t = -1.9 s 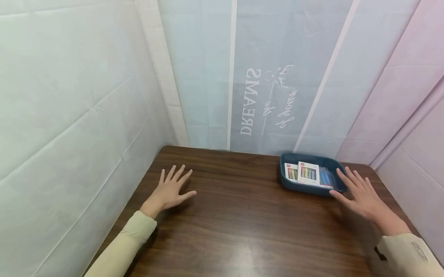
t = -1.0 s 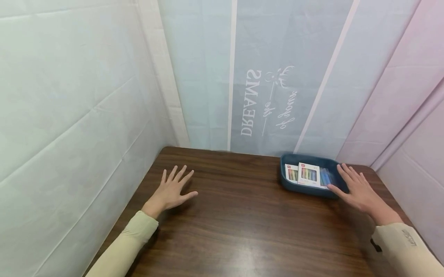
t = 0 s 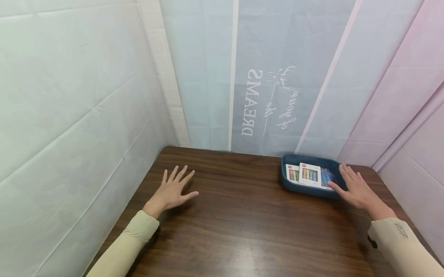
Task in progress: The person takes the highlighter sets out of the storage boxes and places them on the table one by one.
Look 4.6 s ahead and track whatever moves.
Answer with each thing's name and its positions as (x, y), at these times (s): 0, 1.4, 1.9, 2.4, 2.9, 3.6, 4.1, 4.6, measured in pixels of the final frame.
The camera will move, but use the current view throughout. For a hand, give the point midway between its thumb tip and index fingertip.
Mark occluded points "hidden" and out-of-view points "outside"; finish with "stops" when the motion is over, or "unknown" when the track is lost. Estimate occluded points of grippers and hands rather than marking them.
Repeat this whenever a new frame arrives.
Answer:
dark teal plastic storage tray: (315, 176) (314, 176) (311, 177) (306, 176) (303, 176) (294, 175) (289, 174) (285, 175)
white boxed highlighter set: (310, 175) (309, 175) (307, 175) (302, 175) (299, 175) (292, 173) (287, 173) (283, 174)
right hand: (341, 176) (343, 176) (339, 176) (334, 176) (330, 175) (322, 175) (317, 174) (312, 174)

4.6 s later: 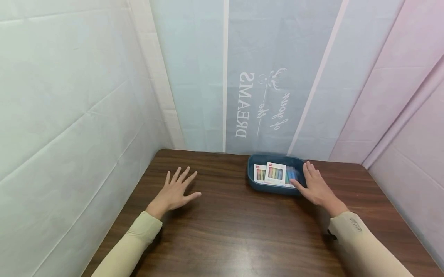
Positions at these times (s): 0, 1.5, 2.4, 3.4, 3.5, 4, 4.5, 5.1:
dark teal plastic storage tray: (277, 175) (267, 176) hidden (259, 176) stops
white boxed highlighter set: (275, 174) (266, 175) hidden (257, 176) stops
right hand: (303, 174) (293, 174) unknown

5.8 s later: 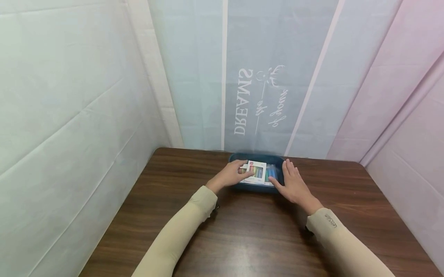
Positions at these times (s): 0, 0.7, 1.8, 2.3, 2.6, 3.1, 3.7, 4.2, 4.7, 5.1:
left hand: (254, 167) (255, 167) (258, 176) stops

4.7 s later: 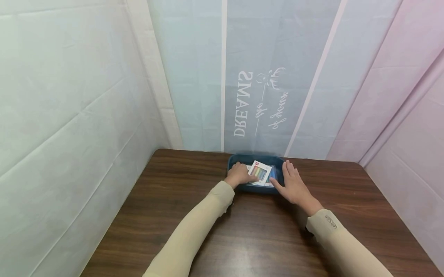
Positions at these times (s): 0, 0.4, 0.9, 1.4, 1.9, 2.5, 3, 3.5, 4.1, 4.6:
white boxed highlighter set: (259, 172) (260, 173) (260, 174) (258, 174) (258, 173) (257, 173) (257, 174) (256, 169) (255, 164) (252, 167)
left hand: (256, 178) (258, 178) (258, 174) (259, 171) (259, 170) (258, 169) (258, 170) (256, 164) (253, 160) (250, 163)

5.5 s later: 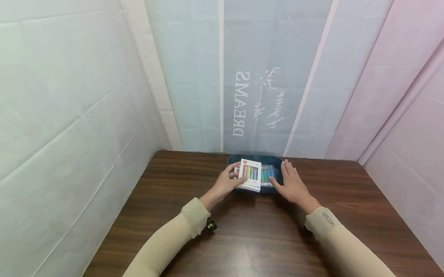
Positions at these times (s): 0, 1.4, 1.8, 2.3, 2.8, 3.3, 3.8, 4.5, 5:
white boxed highlighter set: (250, 175) (252, 191) (254, 197) (256, 204) (258, 208) (259, 211) (262, 214) (265, 212) (266, 213)
left hand: (247, 171) (249, 188) (251, 194) (254, 200) (255, 204) (257, 207) (261, 209) (265, 208) (266, 207)

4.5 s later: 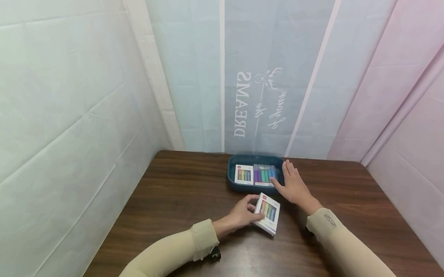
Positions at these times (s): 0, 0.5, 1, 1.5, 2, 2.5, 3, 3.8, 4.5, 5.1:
white boxed highlighter set: (266, 213) (268, 213) (268, 215) (268, 216) (268, 217) (270, 218) (272, 220) (275, 222) stops
left hand: (266, 209) (267, 208) (263, 209) (263, 210) (264, 212) (265, 215) (266, 217) (269, 221) (267, 218) (261, 200)

